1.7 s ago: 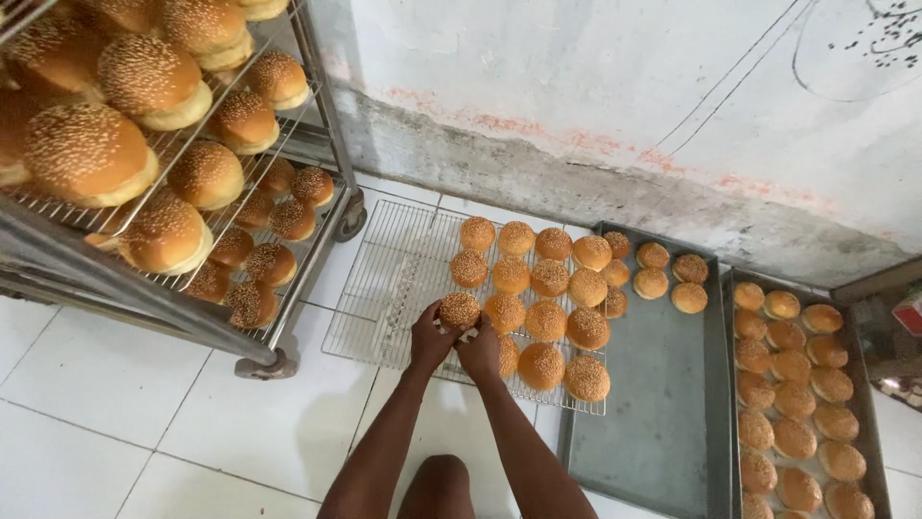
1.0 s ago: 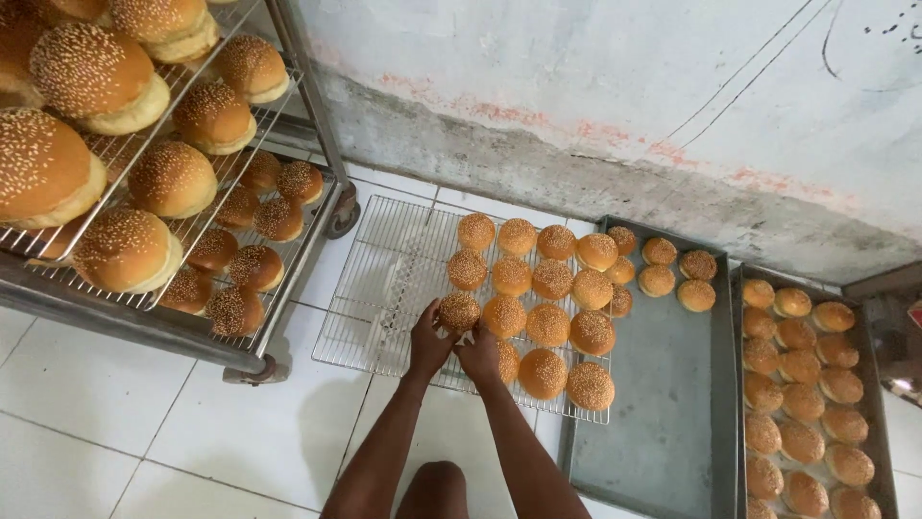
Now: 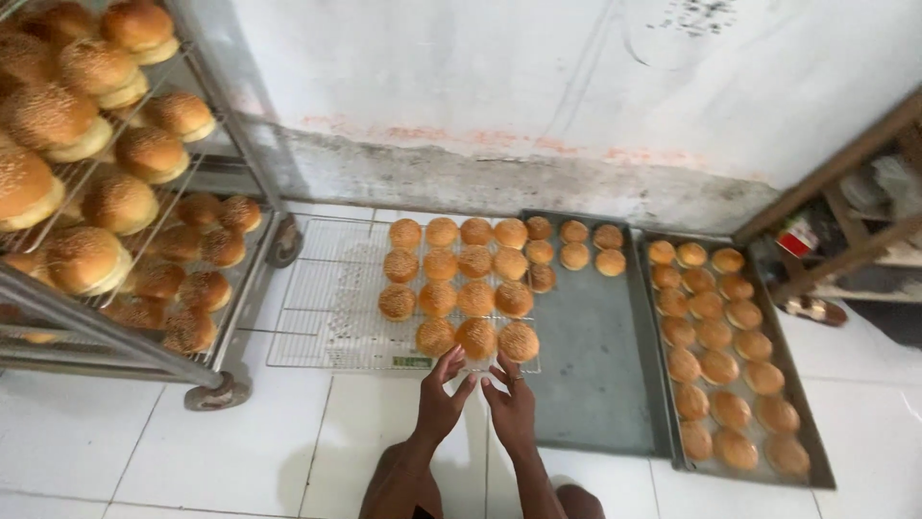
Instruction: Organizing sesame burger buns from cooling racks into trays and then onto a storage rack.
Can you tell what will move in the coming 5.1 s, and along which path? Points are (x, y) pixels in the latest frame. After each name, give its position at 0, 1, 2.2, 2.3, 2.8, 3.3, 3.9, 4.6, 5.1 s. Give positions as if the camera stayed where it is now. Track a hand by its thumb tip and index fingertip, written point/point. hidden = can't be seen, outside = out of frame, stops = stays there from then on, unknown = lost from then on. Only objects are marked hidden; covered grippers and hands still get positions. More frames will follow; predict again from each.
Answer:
dark brown sesame bun: (540, 278) (540, 278) (540, 278) (540, 278) (540, 278) (539, 275) (583, 269) (621, 339) (601, 392)
left hand: (475, 378)/(459, 346) (586, 474)/(564, 422) (582, 325)/(551, 293) (577, 314)/(544, 285) (556, 288)/(525, 270) (551, 290)/(529, 273) (590, 289)/(567, 261) (623, 365)/(602, 322) (606, 423)/(580, 373)
right hand: (484, 381)/(502, 353) (597, 474)/(620, 447) (564, 322)/(592, 306) (561, 311)/(587, 296) (548, 288)/(561, 271) (542, 288)/(548, 282) (573, 288)/(601, 268) (602, 356)/(647, 342) (582, 414)/(629, 390)

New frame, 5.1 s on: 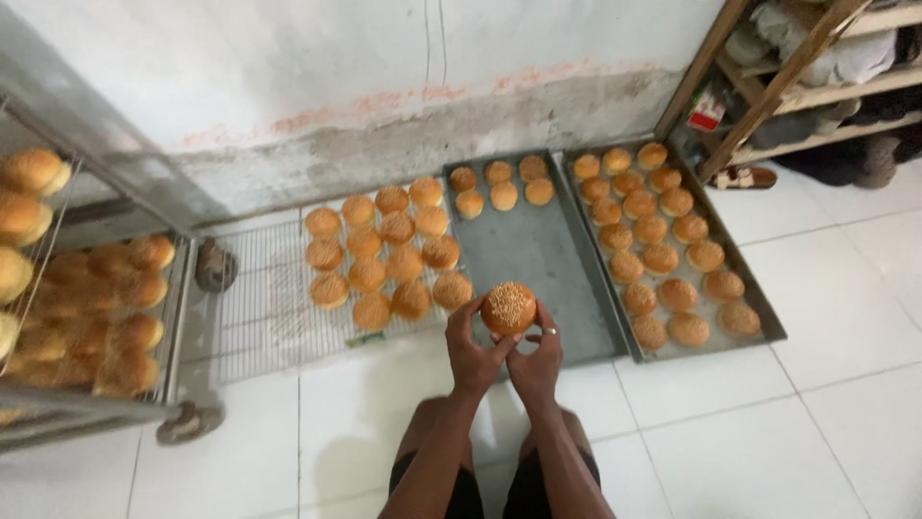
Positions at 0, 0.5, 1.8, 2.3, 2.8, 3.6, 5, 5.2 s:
dark brown sesame bun: (509, 308) (455, 337) (311, 320) stops
left hand: (518, 335)/(484, 297) (469, 362)/(429, 330) (326, 336)/(294, 316) (323, 337)/(288, 317) (345, 357)/(316, 335) (484, 402)/(458, 351) (541, 282)/(517, 253) (543, 249)/(517, 226)
right hand: (497, 334)/(535, 299) (445, 366)/(483, 324) (319, 352)/(336, 317) (330, 355)/(344, 317) (357, 364)/(370, 335) (482, 388)/(508, 349) (524, 280)/(556, 255) (526, 252)/(559, 230)

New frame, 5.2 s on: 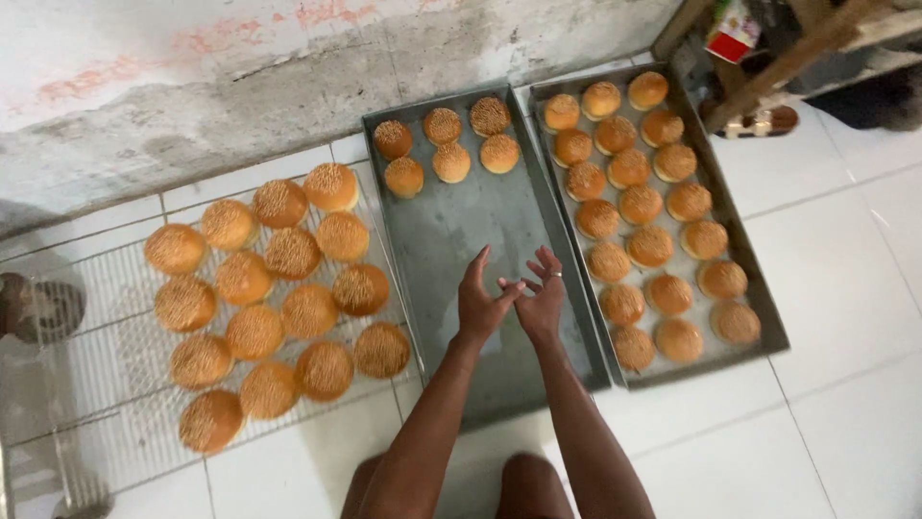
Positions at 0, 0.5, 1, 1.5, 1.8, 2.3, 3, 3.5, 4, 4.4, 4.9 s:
light golden sesame bun: (498, 153) (498, 153) (496, 163) (497, 177) (513, 215) (521, 306) (461, 478) outside outside outside (114, 384)
left hand: (523, 284)/(487, 245) (510, 209)/(480, 177) (496, 188)/(474, 157) (499, 204)/(478, 173) (518, 235)/(489, 203) (521, 343)/(488, 298) outside/(414, 496) outside outside outside (115, 418)/(47, 407)
right hand: (500, 281)/(542, 247) (496, 208)/(528, 184) (487, 182)/(517, 152) (492, 201)/(518, 168) (510, 240)/(536, 212) (518, 344)/(555, 308) outside/(502, 484) outside outside outside (146, 409)/(145, 358)

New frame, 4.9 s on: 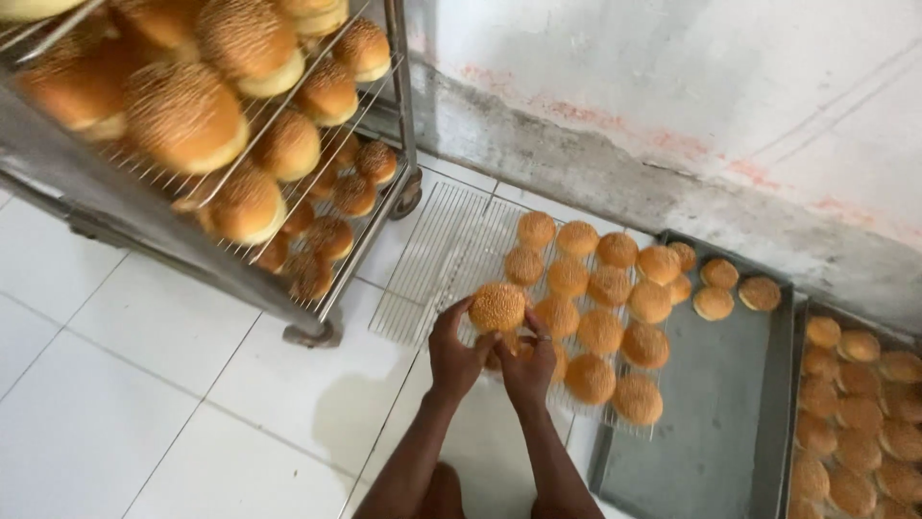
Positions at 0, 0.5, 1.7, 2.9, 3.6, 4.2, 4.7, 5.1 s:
light golden sesame bun: (497, 310) (495, 221) (500, 230) stops
left hand: (497, 333)/(471, 298) (496, 241)/(478, 212) (497, 266)/(481, 240) outside outside outside/(773, 503) (759, 397)/(738, 347) (740, 352)/(716, 304)
right hand: (496, 338)/(525, 309) (489, 246)/(516, 223) (511, 275)/(537, 250) outside outside outside (742, 381)/(787, 371) (704, 339)/(747, 331)

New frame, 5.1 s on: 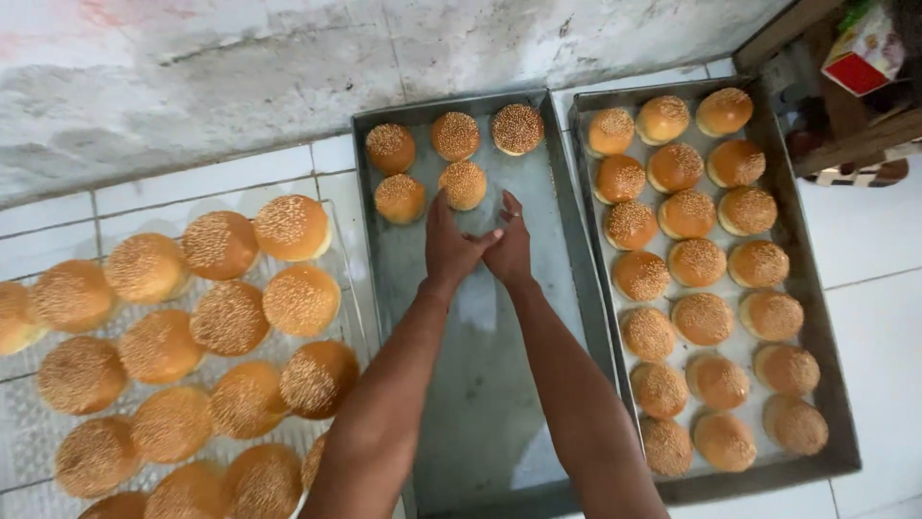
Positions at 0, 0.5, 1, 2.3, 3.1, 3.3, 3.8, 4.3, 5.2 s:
light golden sesame bun: (462, 185) (467, 184) (475, 207) outside outside outside outside outside (37, 368)
left hand: (500, 232)/(444, 186) (489, 215)/(443, 174) (496, 247)/(454, 198) outside outside outside outside outside (33, 417)/outside
right hand: (461, 236)/(507, 191) (458, 213)/(488, 172) (462, 237)/(498, 196) outside outside outside outside outside (29, 428)/(36, 352)

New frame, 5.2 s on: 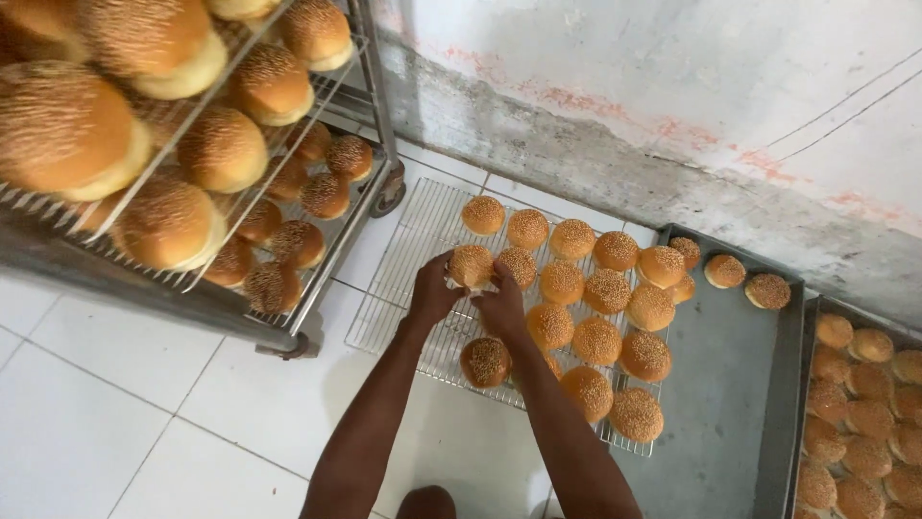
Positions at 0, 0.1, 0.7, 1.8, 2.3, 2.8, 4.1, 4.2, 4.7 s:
left hand: (471, 291)/(457, 249) (470, 282)/(458, 243) (469, 277)/(453, 237) (517, 404)/(499, 351) outside/(590, 494) outside (755, 511)/(728, 428) (749, 467)/(722, 394) (716, 346)/(663, 309)
right hand: (471, 296)/(488, 259) (473, 291)/(487, 254) (473, 288)/(486, 257) (561, 405)/(583, 369) outside outside (738, 489)/(785, 469) (729, 455)/(774, 435) (688, 346)/(720, 330)

